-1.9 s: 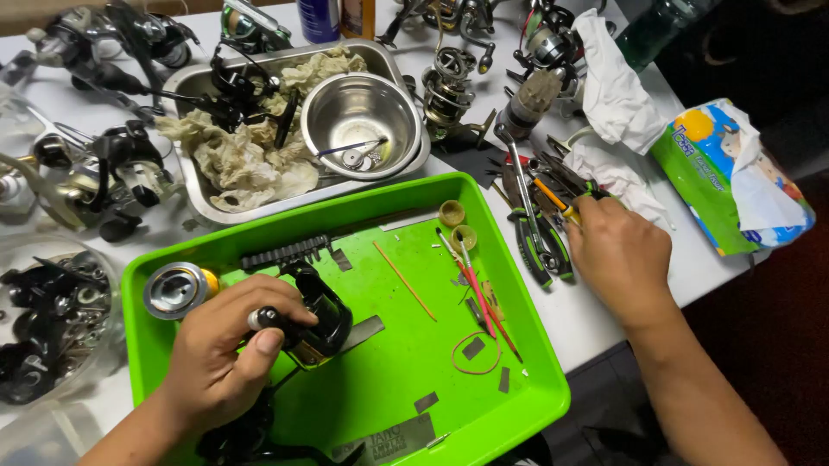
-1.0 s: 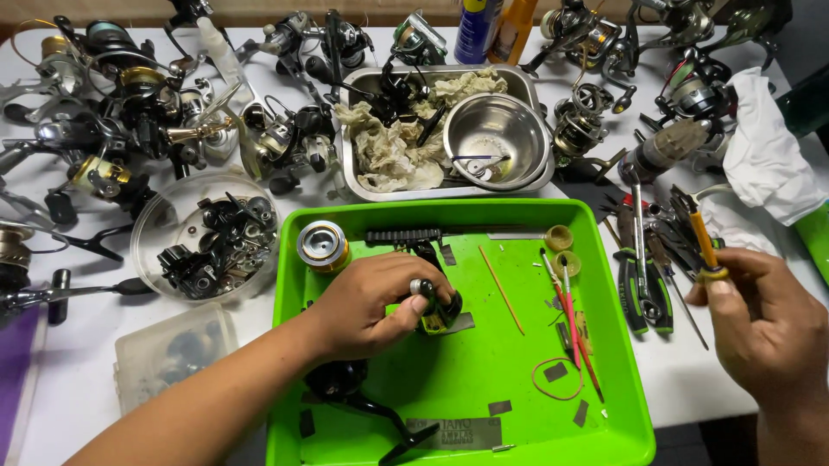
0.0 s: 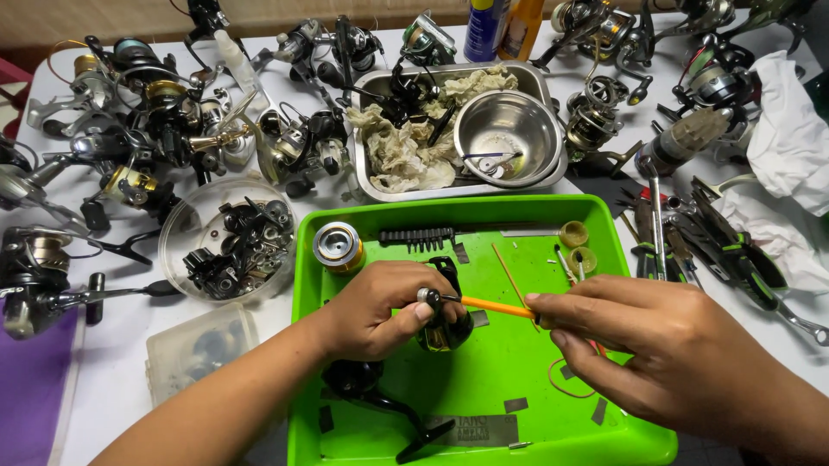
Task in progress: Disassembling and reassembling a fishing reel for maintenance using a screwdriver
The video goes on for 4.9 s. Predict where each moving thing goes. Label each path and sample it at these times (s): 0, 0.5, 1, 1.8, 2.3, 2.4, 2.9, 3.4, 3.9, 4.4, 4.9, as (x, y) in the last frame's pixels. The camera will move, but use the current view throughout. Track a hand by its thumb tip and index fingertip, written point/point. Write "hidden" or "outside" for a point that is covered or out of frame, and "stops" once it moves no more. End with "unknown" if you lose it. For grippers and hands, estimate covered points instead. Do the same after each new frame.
black reel rotor with gold bail wire: (446, 311) (446, 313) (447, 311) (458, 295) (461, 293) (463, 294) (461, 295) (459, 297) stops
orange screwdriver shaft: (495, 307) (499, 318) (504, 323) (521, 337) (530, 347) (530, 351) (525, 355) stops
yellow screwdriver handle: (549, 320) (548, 329) (553, 336) (571, 353) (581, 363) (580, 367) (571, 373) hidden hidden hidden hidden
left hand: (431, 307)/(451, 315) (439, 314)/(453, 315) (443, 322)/(454, 313) (466, 341)/(464, 313) (479, 342)/(468, 319) (479, 342)/(468, 319) (477, 339)/(466, 322) (476, 341)/(464, 330) (474, 343)/(458, 335) stops
right hand: (561, 341)/(527, 309) (567, 352)/(534, 318) (571, 361)/(540, 325) (580, 372)/(551, 342) (581, 370)/(545, 350) (579, 369)/(542, 353) (570, 376)/(532, 358) (571, 377)/(537, 349) stops

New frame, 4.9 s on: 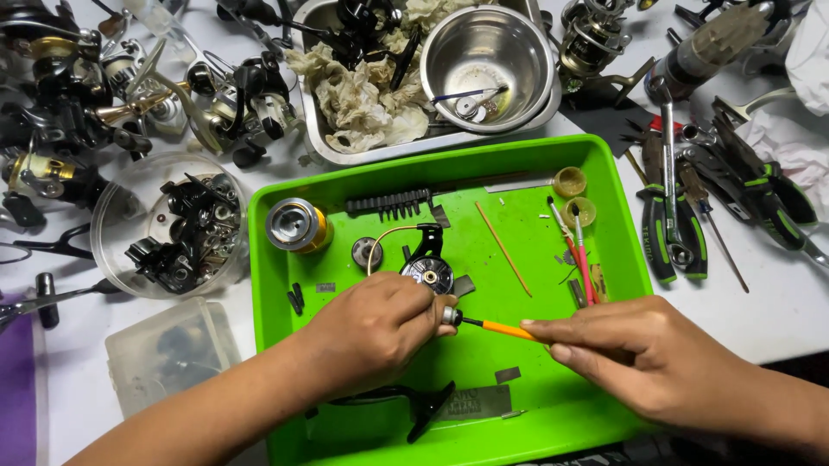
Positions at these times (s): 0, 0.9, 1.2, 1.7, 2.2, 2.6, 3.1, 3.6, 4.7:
black reel rotor with gold bail wire: (427, 274) (434, 271) (428, 267) (409, 278) (410, 284) (444, 275) (437, 290) stops
orange screwdriver shaft: (504, 329) (512, 319) (548, 293) (633, 254) (666, 241) (753, 231) (457, 201) outside (476, 258)
yellow screwdriver handle: hidden hidden (600, 316) (658, 293) (675, 296) (709, 307) (422, 271) (390, 248) (417, 274)
left hand: (453, 328)/(440, 311) (459, 323)/(444, 306) (425, 290)/(424, 270) (338, 248)/(386, 253) (346, 257)/(393, 264) (436, 302)/(447, 283) (440, 313)/(433, 212) (387, 280)/(402, 273) (422, 296)/(432, 271)
right hand: (557, 356)/(522, 327) (569, 347)/(532, 321) (599, 325)/(560, 290) (659, 289)/(659, 251) (681, 279)/(661, 236) (743, 279)/(707, 254) (438, 246)/(422, 231) outside (522, 262)/(504, 237)

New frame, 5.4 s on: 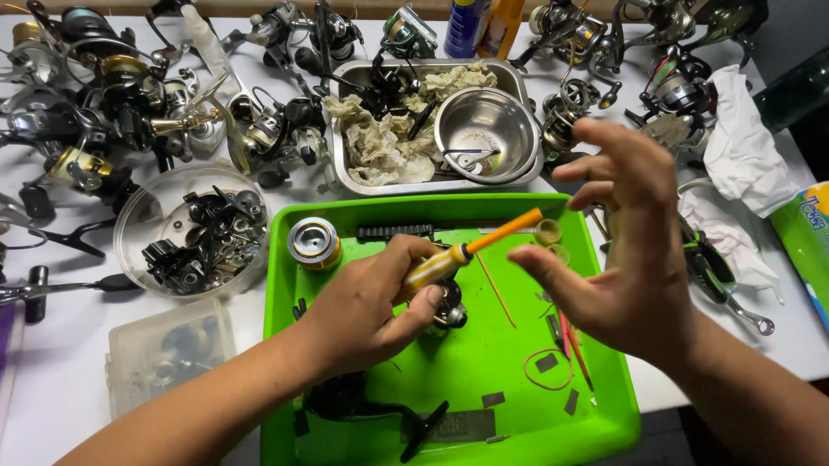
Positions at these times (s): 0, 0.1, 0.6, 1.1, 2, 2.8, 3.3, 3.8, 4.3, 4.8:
black reel rotor with gold bail wire: (447, 308) (447, 308) (451, 284) stops
orange screwdriver shaft: (503, 232) (499, 216) (596, 192) (514, 334) (504, 332) (506, 334) (506, 337) (508, 338) (509, 339) (501, 346)
yellow screwdriver handle: (433, 269) (432, 265) (611, 254) (565, 361) (568, 363) (573, 365) (573, 367) (576, 371) (577, 373) hidden
left hand: (436, 294)/(434, 261) (430, 293)/(431, 258) (467, 328)/(476, 303) (454, 318)/(465, 292) (456, 319)/(459, 299) (458, 322)/(460, 302) (459, 326)/(455, 303) (462, 324)/(456, 307) (463, 327)/(455, 308) (464, 334)/(457, 313)
right hand: (514, 253)/(592, 138) (495, 271)/(550, 144) (594, 271)/(606, 212) (559, 379)/(543, 342) (547, 368)/(526, 336) (549, 369)/(527, 338) (550, 372)/(524, 338) (553, 374)/(529, 340) (553, 376)/(530, 342) (542, 382)/(515, 345)

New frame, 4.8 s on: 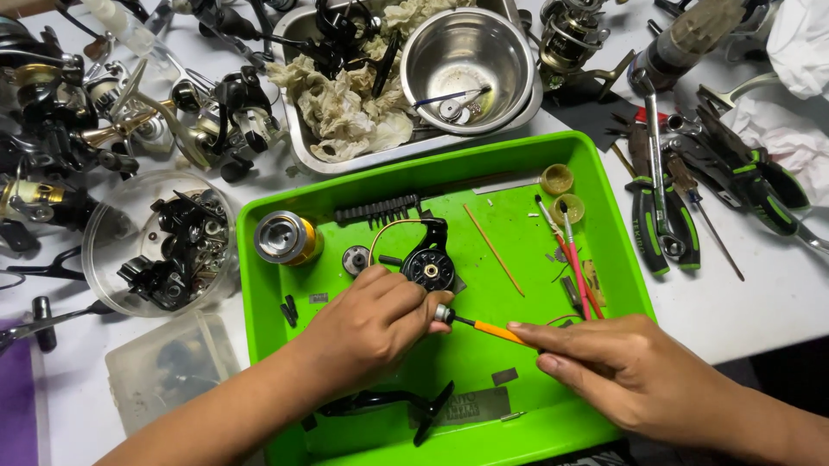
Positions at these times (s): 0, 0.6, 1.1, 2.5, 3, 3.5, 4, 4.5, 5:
black reel rotor with gold bail wire: (429, 269) (441, 273) (447, 270) (443, 272) (444, 273) (445, 277) (442, 299) (396, 272) (382, 273)
orange screwdriver shaft: (495, 331) (495, 336) (498, 343) (494, 346) (493, 346) (527, 327) (617, 259) (662, 254) (686, 237)
yellow screwdriver handle: hidden hidden hidden (566, 362) (567, 363) (614, 341) (666, 318) (695, 311) (711, 304)
left hand: (449, 323)/(440, 300) (451, 328)/(437, 308) (457, 337)/(453, 307) (454, 335)/(453, 304) (454, 334)/(451, 307) (454, 333)/(435, 313) (405, 292)/(431, 278) (432, 304)/(427, 281) (407, 303)/(417, 249)
right hand: (544, 369)/(511, 329) (545, 374)/(510, 334) (547, 377)/(516, 338) (544, 378)/(513, 345) (548, 377)/(518, 344) (573, 370)/(557, 325) (649, 318)/(642, 267) (676, 302)/(684, 252) (686, 293)/(706, 237)

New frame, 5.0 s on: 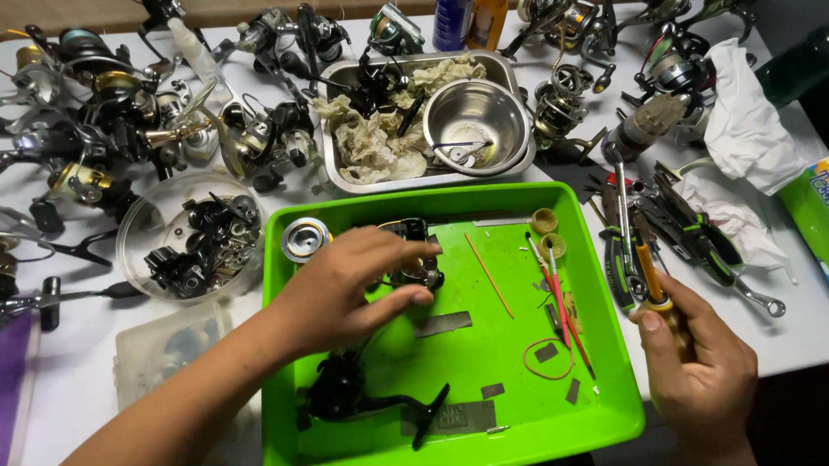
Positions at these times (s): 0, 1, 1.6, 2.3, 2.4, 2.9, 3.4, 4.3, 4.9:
black reel rotor with gold bail wire: (412, 259) (412, 259) (412, 259) (412, 259) (412, 259) (412, 259) (412, 259) (478, 259) (561, 323)
orange screwdriver shaft: (649, 271) (531, 251) (137, 94) (440, 260) (447, 261) (466, 300) (489, 226) (563, 160) (675, 216)
yellow screwdriver handle: (670, 326) (571, 296) (555, 275) (535, 248) (536, 252) (518, 299) (542, 247) (573, 214) (675, 278)
left hand: (427, 296)/(439, 252) (416, 248)/(436, 203) (160, 216)/(264, 284) (405, 269)/(389, 275) (414, 270)/(395, 274) (436, 314)/(432, 307) (448, 284)/(451, 194) (322, 367)/(300, 372) (372, 414)/(336, 341)
right hand: (650, 316)/(665, 272) (562, 298)/(537, 274) (438, 246)/(409, 267) (511, 270)/(508, 235) (506, 274)/(501, 238) (496, 325)/(482, 284) (525, 266)/(515, 234) (547, 220)/(538, 219) (636, 287)/(621, 278)

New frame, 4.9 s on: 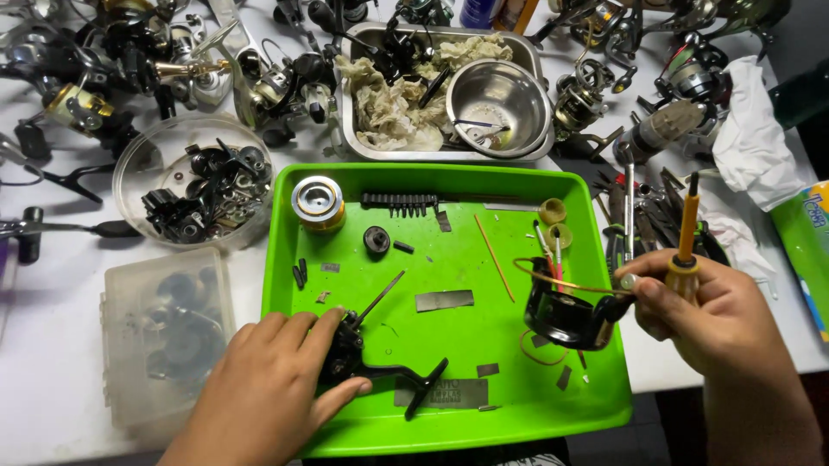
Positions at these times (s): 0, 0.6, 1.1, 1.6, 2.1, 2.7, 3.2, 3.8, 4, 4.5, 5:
black reel rotor with gold bail wire: (570, 313) (507, 286) (362, 341) (367, 335) stops
orange screwdriver shaft: (689, 221) (581, 205) (406, 331) (648, 131) (611, 109) (636, 104) (503, 161) (529, 134) (540, 134) (544, 130) (508, 138)
yellow screwdriver handle: (681, 281) (598, 254) (442, 319) (617, 200) (582, 172) (600, 165) (524, 202) (534, 186) (539, 188) (542, 186) (521, 187)
black reel body with shaft and foot: (343, 355) (293, 347) (181, 189) (406, 130) (448, 170) (447, 181) (448, 181) (455, 175) (455, 174) (456, 176) (460, 190)
left hand: (366, 388)/(337, 311) (326, 373)/(290, 299) (141, 174)/(154, 142) (391, 133)/(384, 84) (461, 216)/(442, 130) (453, 215)/(448, 166) (465, 225)/(449, 150) (464, 214)/(456, 146) (462, 213)/(455, 146) (466, 216)/(458, 146) (466, 219)/(463, 146)
right hand: (643, 286)/(627, 277) (554, 267)/(546, 259) (423, 342)/(409, 329) (569, 193)/(571, 161) (545, 164)/(538, 148) (569, 150)/(562, 136) (487, 199)/(485, 203) (496, 186)/(491, 172) (492, 198)/(495, 172) (497, 198)/(500, 176) (502, 187)/(484, 186)

